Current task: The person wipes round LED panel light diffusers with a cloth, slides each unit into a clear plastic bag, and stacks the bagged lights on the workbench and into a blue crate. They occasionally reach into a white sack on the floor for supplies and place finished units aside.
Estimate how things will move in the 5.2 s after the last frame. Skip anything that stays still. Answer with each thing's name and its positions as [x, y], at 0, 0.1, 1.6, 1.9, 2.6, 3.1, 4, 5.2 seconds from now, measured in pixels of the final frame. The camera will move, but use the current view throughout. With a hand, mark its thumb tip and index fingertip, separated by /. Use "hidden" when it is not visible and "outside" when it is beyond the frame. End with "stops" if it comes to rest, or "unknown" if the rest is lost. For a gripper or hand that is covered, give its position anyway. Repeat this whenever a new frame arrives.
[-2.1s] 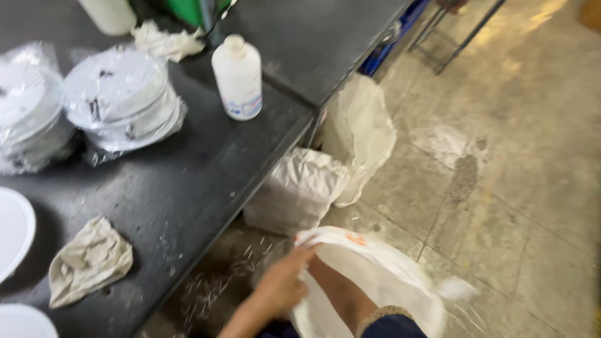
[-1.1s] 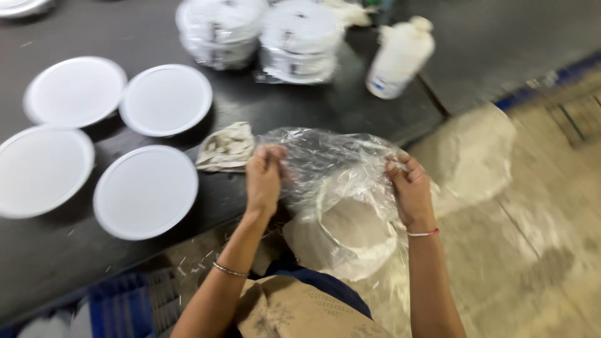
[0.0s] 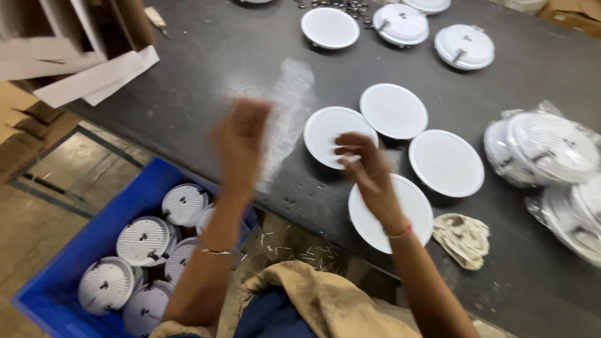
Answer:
round white LED panel light: [338, 136] [338, 136] [338, 136] [338, 136] [362, 126] [339, 177] [318, 153] [325, 188]
clear plastic bag: [286, 117] [272, 139] [253, 153] [249, 144] [234, 134] [267, 142] [318, 154] [327, 171]
left hand: [268, 113]/[268, 110] [311, 132]/[314, 127] [207, 122]/[199, 122] [288, 186]/[268, 141] [287, 136]/[286, 113] [336, 159]/[333, 136] [353, 195]/[361, 171] [314, 156]/[312, 149]
right hand: [346, 159]/[346, 139] [313, 164]/[315, 142] [274, 193]/[277, 153] [333, 184]/[327, 168] [403, 116]/[396, 124] [381, 169]/[371, 171] [354, 159]/[349, 158] [338, 158]/[328, 155]

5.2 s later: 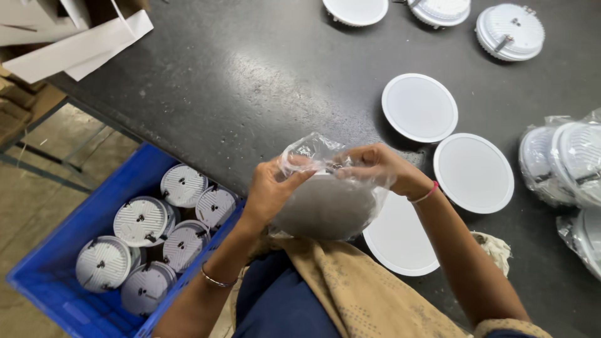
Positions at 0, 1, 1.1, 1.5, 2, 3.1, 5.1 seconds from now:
round white LED panel light: [324, 204] [324, 211] [320, 210] [323, 209] [319, 203] [557, 321] [588, 273]
clear plastic bag: [327, 188] [327, 199] [324, 198] [327, 202] [322, 198] [556, 319] [586, 273]
stack of bagged LED lights: [584, 239] [584, 239] [584, 239] [584, 239] [584, 239] outside hidden
left hand: [313, 171]/[312, 162] [334, 176]/[324, 155] [327, 176]/[326, 147] [304, 179]/[325, 177] [268, 123]/[264, 104] [580, 263]/outside outside
right hand: [341, 175]/[330, 166] [338, 166]/[328, 163] [338, 166]/[329, 164] [336, 165]/[332, 167] [349, 189]/[360, 174] outside outside

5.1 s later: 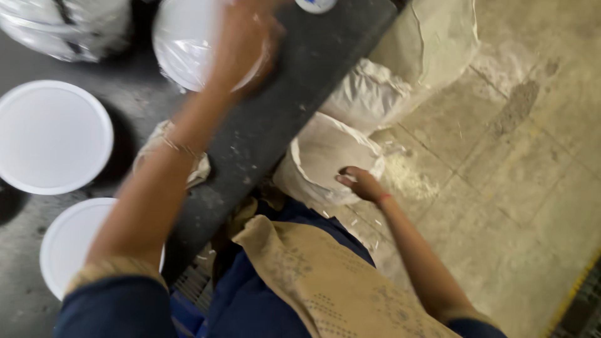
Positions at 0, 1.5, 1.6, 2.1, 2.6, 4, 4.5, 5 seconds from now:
clear plastic bag: hidden hidden hidden [370, 106] [174, 152] outside outside [5, 325]
white woven sack with orange print: [329, 161] [360, 178] [337, 170] [307, 174] stops
left hand: [295, 66]/[303, 44] [324, 170]/[335, 128] [318, 164]/[318, 126] [335, 143]/[322, 131] [94, 225]/[103, 225] [95, 310]/[41, 277] outside outside
right hand: [334, 177]/[332, 173] [348, 153]/[346, 150] [349, 153]/[344, 149] [416, 110]/[414, 106] [256, 87]/[263, 90] outside outside [104, 289]/[62, 260]

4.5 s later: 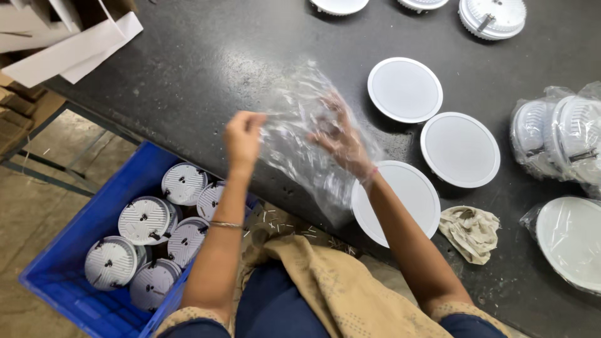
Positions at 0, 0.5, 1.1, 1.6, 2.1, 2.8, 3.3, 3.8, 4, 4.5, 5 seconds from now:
round white LED panel light: [396, 204] [396, 204] [389, 204] [382, 196] [346, 176] [338, 161] [328, 154] [367, 189] [374, 209] [384, 206] [370, 207]
clear plastic bag: [315, 141] [292, 136] [290, 133] [295, 135] [292, 126] [319, 136] [331, 161] [379, 171] [382, 192] [392, 197] [372, 202]
left hand: [265, 114]/[262, 116] [240, 107]/[234, 102] [323, 175]/[332, 147] [341, 163]/[342, 146] [338, 166]/[343, 147] [370, 191]/[385, 181] [305, 194]/[324, 160] [349, 174]/[355, 154] [366, 186]/[370, 173] [386, 165]/[390, 152] [420, 208]/[414, 185]
right hand: [310, 145]/[331, 93] [316, 188]/[332, 155] [434, 237]/[414, 208] [432, 196]/[421, 198] [377, 198]/[369, 187] [376, 184]/[372, 176] [364, 174]/[362, 167] [464, 162]/[453, 158] [411, 183]/[397, 175] [392, 180]/[387, 160] [398, 178]/[385, 168]

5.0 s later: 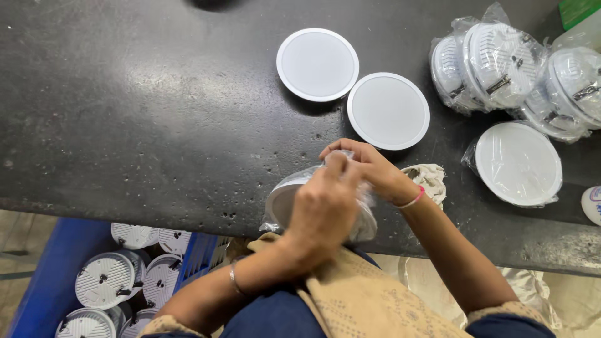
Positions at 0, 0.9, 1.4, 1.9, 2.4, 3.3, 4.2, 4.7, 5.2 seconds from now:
round white LED panel light: [319, 207] [330, 210] [330, 213] [521, 162] [513, 163] stops
clear plastic bag: [321, 199] [335, 202] [333, 212] [524, 164] [513, 164] stops
clear plastic bag: hidden hidden hidden hidden hidden hidden [475, 318] [567, 326] [377, 200]
white woven sack with orange print: [427, 291] [427, 291] [427, 291] [427, 291] [427, 291] outside [473, 325] [446, 299] [446, 299]
left hand: [367, 193]/[353, 173] [314, 191]/[327, 175] [315, 198]/[316, 158] [300, 188]/[298, 151] [402, 257]/[411, 234] outside [465, 313]/[482, 267] [501, 273]/[498, 244] [317, 161]/[326, 170]
right hand: [338, 167]/[324, 159] [331, 167]/[325, 166] [349, 204]/[347, 188] [485, 187]/[498, 181] [484, 248]/[483, 258] outside [498, 336]/[499, 331] outside [450, 182]/[455, 180]

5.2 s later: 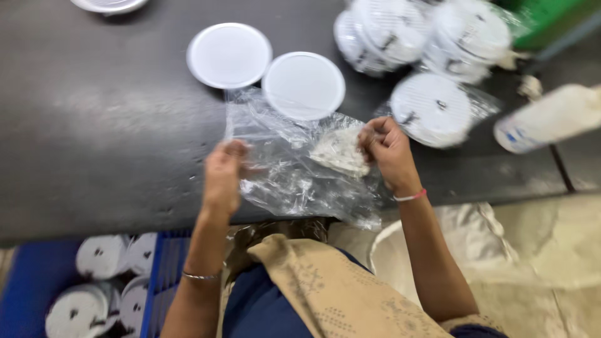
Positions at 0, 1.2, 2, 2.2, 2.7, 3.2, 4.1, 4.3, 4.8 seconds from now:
round white LED panel light: [303, 85] [303, 85] [303, 85] [303, 85] [303, 85] [313, 76] [280, 188] [285, 176] [267, 169]
clear plastic bag: [300, 164] [203, 130] [205, 162] [196, 152] [178, 155] [173, 150] [206, 136] [212, 138] [225, 154]
left hand: [233, 138]/[249, 147] [217, 158]/[219, 138] [144, 155]/[139, 153] [134, 159]/[119, 159] [108, 159]/[97, 156] [229, 183]/[217, 148] [270, 164]/[267, 144] [273, 169]/[271, 150] [287, 178]/[288, 148]
right hand: [362, 133]/[368, 131] [232, 180]/[222, 166] [191, 154]/[178, 119] [202, 183]/[188, 148] [245, 159]/[240, 148] [317, 96]/[315, 81] [325, 183]/[314, 180] [326, 180]/[316, 175] [313, 177]/[304, 171]

